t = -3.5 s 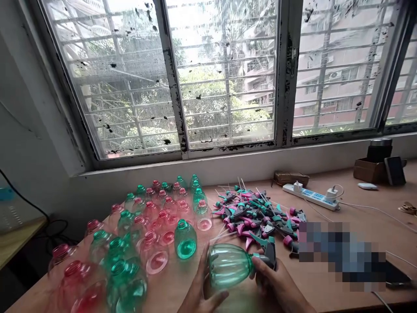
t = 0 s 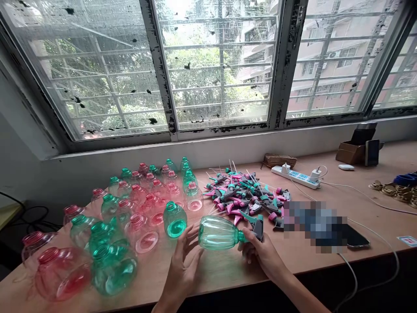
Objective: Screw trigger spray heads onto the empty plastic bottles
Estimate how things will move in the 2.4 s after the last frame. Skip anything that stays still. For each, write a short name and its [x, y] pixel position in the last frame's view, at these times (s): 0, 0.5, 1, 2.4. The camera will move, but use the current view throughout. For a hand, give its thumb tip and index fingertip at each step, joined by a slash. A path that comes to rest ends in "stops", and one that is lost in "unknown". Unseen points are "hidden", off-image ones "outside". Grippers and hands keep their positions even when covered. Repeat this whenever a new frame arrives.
left hand: [200, 247]/[193, 227] [203, 249]/[203, 234] [201, 247]/[195, 229] [201, 250]/[185, 225]
right hand: [244, 227]/[244, 241] [244, 228]/[244, 239] [243, 227]/[242, 245] [238, 238]/[238, 251]

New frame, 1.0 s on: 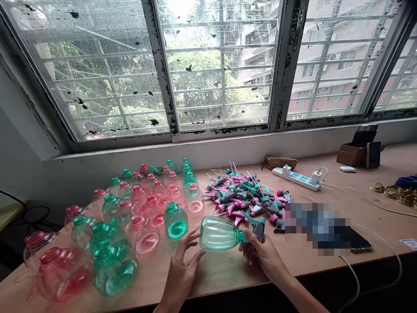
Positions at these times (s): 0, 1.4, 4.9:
green plastic bottle: [220, 234] [215, 236] [201, 165]
teal and grey trigger spray head: [257, 231] [256, 239] [200, 152]
left hand: [201, 248]/[196, 229] [201, 251]/[186, 226] unknown
right hand: [244, 229]/[243, 247] [239, 240]/[239, 253] [250, 194]/[238, 192]

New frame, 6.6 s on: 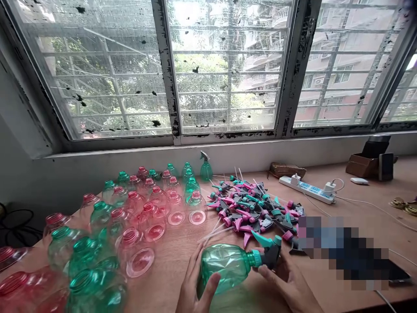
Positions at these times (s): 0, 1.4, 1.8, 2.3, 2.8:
green plastic bottle: [225, 268] [229, 264] [228, 258] [229, 266] [231, 262]
teal and grey trigger spray head: [268, 251] [279, 272] [279, 278] [283, 270] [279, 269]
left hand: [212, 271]/[208, 245] [220, 284]/[209, 254] [213, 273]/[211, 252] [209, 273]/[213, 263] [214, 278]/[214, 258]
right hand: [261, 266]/[259, 251] [256, 279]/[254, 265] [258, 277]/[255, 267] [262, 272]/[261, 276] [256, 270]/[255, 264]

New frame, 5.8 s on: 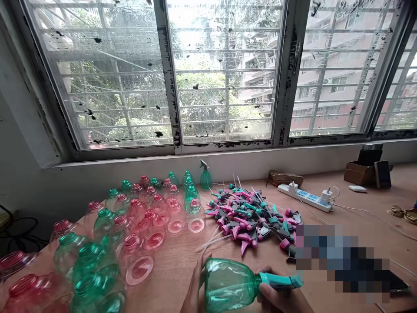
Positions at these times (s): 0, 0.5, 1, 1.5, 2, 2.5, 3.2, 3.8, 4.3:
left hand: outside/[202, 255] outside/[205, 252] outside/[207, 254] [226, 311]/[207, 253] outside/[209, 255] outside/[209, 255] [221, 303]/[207, 254] [221, 306]/[203, 252] [224, 310]/[203, 254]
right hand: [258, 282]/[258, 284] [258, 282]/[256, 282] [258, 279]/[258, 281] [260, 278]/[263, 293] [263, 279]/[263, 291] [262, 281]/[262, 289] stops

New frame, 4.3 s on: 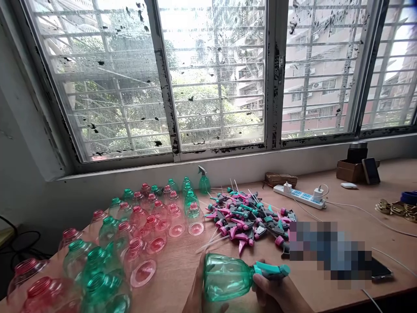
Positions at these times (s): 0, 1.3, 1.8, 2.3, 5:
right hand: [253, 275]/[255, 281] [254, 273]/[251, 272] [254, 273]/[252, 273] stops

